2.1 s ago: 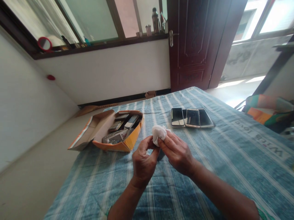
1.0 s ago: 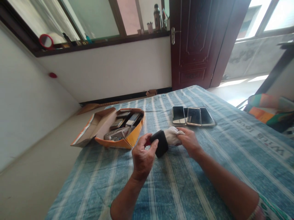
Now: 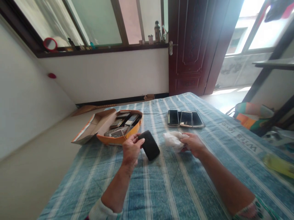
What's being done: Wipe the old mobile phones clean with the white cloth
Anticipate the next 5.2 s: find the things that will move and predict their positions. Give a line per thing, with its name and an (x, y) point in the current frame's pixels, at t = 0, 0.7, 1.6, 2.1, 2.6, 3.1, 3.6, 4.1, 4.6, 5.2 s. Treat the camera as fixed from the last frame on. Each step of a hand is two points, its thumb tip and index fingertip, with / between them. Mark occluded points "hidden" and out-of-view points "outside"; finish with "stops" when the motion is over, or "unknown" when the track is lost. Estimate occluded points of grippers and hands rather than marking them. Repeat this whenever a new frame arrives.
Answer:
white cloth: (174, 141) (174, 145) (160, 144) (158, 141) (160, 141) (159, 140) (166, 135) (171, 136) stops
black mobile phone: (149, 145) (155, 148) (157, 150) stops
yellow spray bottle: (279, 166) (279, 166) (279, 166) (279, 166) (270, 171) (259, 177) (244, 185) (226, 182) (209, 175) (208, 174)
left hand: (145, 139)/(142, 135) (153, 140)/(153, 136) (159, 146)/(158, 141) (156, 142)/(153, 138) (158, 142)/(155, 140) (157, 141)/(155, 137) (163, 136)/(163, 132) (168, 138)/(168, 134) (169, 139)/(167, 135) (169, 141)/(166, 135)
right hand: (179, 141)/(177, 138) (181, 145)/(177, 142) (202, 151)/(201, 145) outside unknown

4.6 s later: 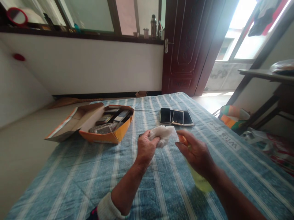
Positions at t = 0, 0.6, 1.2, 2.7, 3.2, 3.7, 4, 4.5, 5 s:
white cloth: (163, 134) (163, 135) (158, 132) (161, 135) (158, 136) (157, 138) (149, 136) (151, 136) (156, 135)
yellow spray bottle: (197, 171) (195, 172) (198, 173) hidden (260, 179) (260, 179) hidden hidden hidden
left hand: (161, 137)/(159, 133) (161, 139)/(158, 133) (155, 137)/(152, 132) (161, 139)/(157, 134) (158, 139)/(155, 135) (155, 141)/(153, 137) (149, 139)/(147, 136) (145, 132)/(148, 133) (152, 140)/(147, 133)
right hand: (179, 144)/(176, 134) (176, 141)/(174, 135) (178, 137)/(177, 131) unknown

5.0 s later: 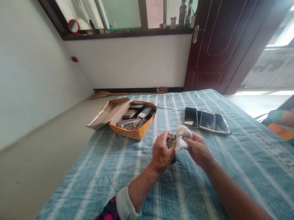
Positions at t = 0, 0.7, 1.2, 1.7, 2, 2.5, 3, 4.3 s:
white cloth: (182, 137) (163, 146) (167, 140) (170, 136) (164, 137) (161, 137) (171, 133) (161, 142)
black mobile phone: (172, 150) (166, 146) (168, 146) (170, 144) (167, 143) (166, 141) (166, 141) (167, 138)
left hand: (177, 142)/(171, 132) (166, 157)/(163, 149) (173, 159)/(162, 136) (174, 156)/(162, 133) (170, 155)/(160, 131) (167, 152)/(157, 130) (166, 153)/(156, 129) (165, 150)/(154, 129)
right hand: (182, 136)/(180, 135) (167, 152)/(166, 152) (170, 143)/(170, 147) (174, 139)/(173, 141) (167, 142)/(168, 145) (166, 141)/(166, 143) (175, 136)/(175, 138) (162, 149)/(164, 151)

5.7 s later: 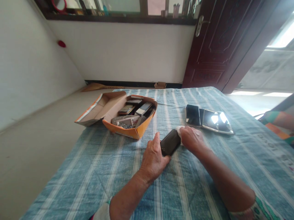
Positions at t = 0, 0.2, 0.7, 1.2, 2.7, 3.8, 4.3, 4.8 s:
white cloth: (180, 131) (173, 131) (172, 132) (170, 130) (169, 141) (170, 138) (176, 140) (170, 143)
left hand: (166, 156)/(159, 134) (168, 156)/(162, 134) (168, 155)/(163, 135) (168, 154)/(164, 134) (164, 154)/(158, 133) (169, 154)/(158, 133) (169, 155)/(161, 133) (172, 154)/(164, 135)
right hand: (184, 132)/(181, 134) (177, 133)/(174, 133) (176, 134)/(174, 136) (176, 133)/(173, 136) (169, 149)/(163, 155) (173, 146)/(171, 154) (181, 140)/(180, 138) unknown

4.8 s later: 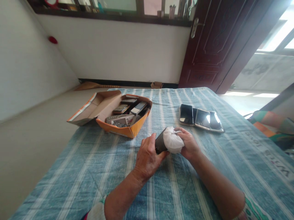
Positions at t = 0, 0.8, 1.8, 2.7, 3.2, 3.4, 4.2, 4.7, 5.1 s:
white cloth: (164, 141) (151, 146) (159, 138) (163, 141) (162, 148) (164, 149) (172, 133) (159, 142) (165, 139)
left hand: (165, 152)/(158, 134) (157, 143)/(156, 138) (158, 152)/(155, 144) (162, 145)/(160, 134) (159, 139)/(156, 144) (159, 139)/(155, 144) (160, 143)/(156, 140) (161, 154)/(157, 139) (162, 155)/(157, 137)

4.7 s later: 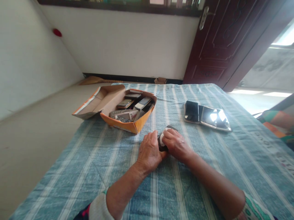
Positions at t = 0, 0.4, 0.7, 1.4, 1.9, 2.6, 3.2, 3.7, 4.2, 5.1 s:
white cloth: (163, 138) (168, 136) (168, 132) (163, 146) (165, 133) (164, 143) (165, 132) (162, 140) (180, 131) (172, 138)
black mobile phone: (166, 138) (165, 139) (166, 139) (168, 136) (165, 141) (168, 136) (165, 141) (167, 137) (166, 139) (166, 147)
left hand: (165, 150)/(160, 135) (165, 151)/(161, 133) (165, 152)/(161, 132) (160, 148)/(158, 131) (166, 152)/(161, 131) (162, 147)/(159, 131) (166, 152)/(161, 131) (165, 150)/(160, 131) (165, 152)/(160, 131) (164, 140)/(162, 132)
right hand: (163, 140)/(164, 145) (171, 137)/(169, 144) (169, 134)/(169, 139) (165, 147)/(164, 157) (169, 133)/(166, 139) (164, 149)/(166, 157) (168, 135)/(165, 140) (168, 142)/(164, 146) (181, 128)/(182, 125) (176, 135)/(171, 127)

